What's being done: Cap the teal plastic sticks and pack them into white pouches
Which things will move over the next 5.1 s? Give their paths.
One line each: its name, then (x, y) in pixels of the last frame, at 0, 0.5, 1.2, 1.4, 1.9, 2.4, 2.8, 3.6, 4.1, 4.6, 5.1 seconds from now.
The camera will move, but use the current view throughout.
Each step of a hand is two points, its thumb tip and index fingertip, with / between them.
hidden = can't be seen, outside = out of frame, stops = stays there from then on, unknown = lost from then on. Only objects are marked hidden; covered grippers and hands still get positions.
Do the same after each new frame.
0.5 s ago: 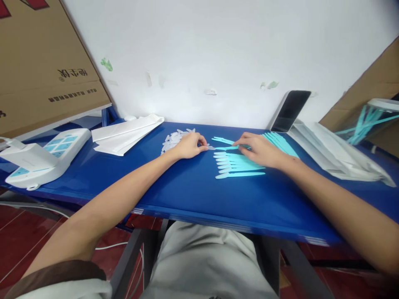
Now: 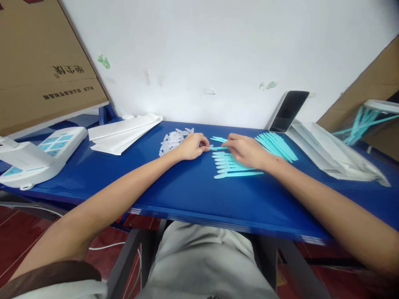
teal plastic stick: (223, 140) (223, 140) (229, 146) (230, 150) (230, 149) (232, 148) (232, 146) (227, 146) (223, 146) hidden hidden
left hand: (208, 149)/(209, 150) (211, 149)/(211, 149) (204, 146)/(208, 147) (204, 146)/(210, 142) (205, 146)/(207, 147) (205, 146)/(207, 147) (204, 146)/(207, 147) (207, 147)/(210, 149) (208, 147)/(213, 149) (190, 136)/(188, 138) (215, 159)/(216, 145)
right hand: (231, 148)/(221, 148) (239, 147)/(231, 148) (240, 146)/(233, 147) (240, 147)/(232, 148) (236, 148)/(232, 151) (240, 147)/(233, 147) (241, 147)/(233, 146) (236, 145)/(227, 146) (230, 146)/(221, 148) (236, 148)/(228, 148) (229, 158)/(222, 144)

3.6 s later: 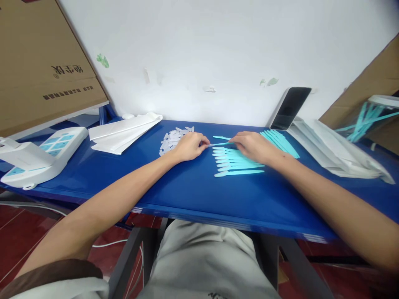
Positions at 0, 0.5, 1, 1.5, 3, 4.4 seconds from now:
left hand: (207, 145)/(210, 147) (208, 145)/(213, 148) (190, 135)/(188, 137) (216, 158)/(217, 143) (214, 160)/(215, 162) (185, 121)/(177, 132)
right hand: (236, 143)/(228, 144) (231, 144)/(221, 146) (237, 146)/(229, 146) (230, 156)/(223, 142) (236, 156)/(236, 162) (233, 151)/(230, 152)

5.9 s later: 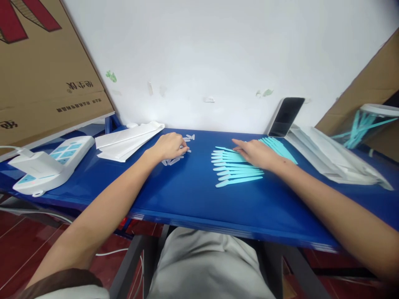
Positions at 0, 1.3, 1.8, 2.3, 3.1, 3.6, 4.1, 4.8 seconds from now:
teal plastic stick: (231, 150) (230, 149) (230, 148) (230, 148) (225, 153) (224, 158) (225, 155) (226, 151)
clear plastic cap: (186, 149) (207, 146) (212, 144) (214, 148) (214, 150) (214, 154) (216, 152) (214, 149)
left hand: (187, 147)/(185, 150) (203, 146)/(204, 148) (209, 146)/(213, 145) (212, 151)/(209, 152) (213, 148)/(201, 155) (218, 156)/(206, 162) (220, 154)/(207, 159) (214, 151)/(207, 158)
right hand: (239, 150)/(231, 141) (232, 149)/(229, 149) (233, 146)/(230, 148) (234, 146)/(231, 148) (228, 156)/(223, 152) (227, 161)/(219, 158) (226, 158)/(219, 156) (230, 156)/(224, 151)

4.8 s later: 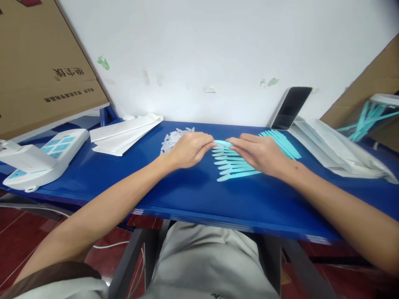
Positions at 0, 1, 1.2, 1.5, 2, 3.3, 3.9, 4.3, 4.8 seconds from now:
left hand: (216, 144)/(208, 151) (216, 155)/(219, 146) (215, 153)/(218, 145) (215, 154)/(217, 147) (215, 155)/(217, 150) (231, 177)/(233, 151) (229, 179)/(229, 144) (229, 178)/(231, 146) (229, 176)/(232, 146)
right hand: (232, 149)/(225, 144) (237, 144)/(227, 142) (236, 144)/(227, 142) (236, 145)/(228, 145) (238, 142)/(230, 143) (239, 176)/(225, 144) stops

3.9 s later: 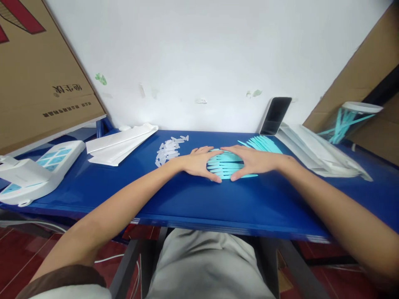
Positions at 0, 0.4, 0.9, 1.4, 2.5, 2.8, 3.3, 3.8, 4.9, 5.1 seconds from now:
bunch of capped teal sticks: (228, 165) (228, 165) (227, 165) (227, 166) (223, 161) (223, 160) (219, 158) (221, 157) (215, 158) (216, 158)
left hand: (222, 184)/(222, 150) (222, 183)/(224, 152) (221, 181)/(224, 152) (220, 178)/(224, 153) (219, 167)/(220, 158) (217, 164)/(220, 157) (215, 163)/(219, 155) (212, 159)/(216, 158) (210, 160)/(217, 155) (213, 165)/(217, 156)
right hand: (230, 180)/(219, 149) (231, 180)/(219, 150) (230, 180)/(219, 152) (229, 179)/(220, 153) (222, 167)/(220, 161) (221, 164)/(218, 160) (216, 163)/(212, 154) (221, 160)/(217, 156) (218, 164)/(218, 163) (218, 163)/(219, 162)

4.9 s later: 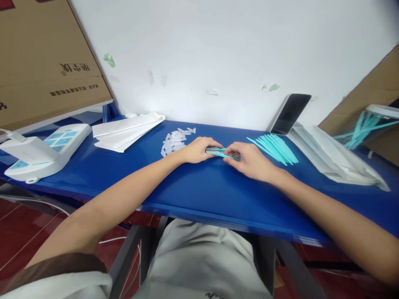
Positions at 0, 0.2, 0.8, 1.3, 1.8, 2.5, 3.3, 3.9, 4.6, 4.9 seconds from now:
left hand: (217, 155)/(224, 150) (220, 160)/(224, 152) (218, 160)/(224, 152) (216, 161)/(225, 153) (217, 163)/(223, 151) (218, 163)/(223, 150) (217, 163)/(222, 153) (221, 162)/(224, 148) (220, 160)/(222, 144) (215, 158)/(222, 142)

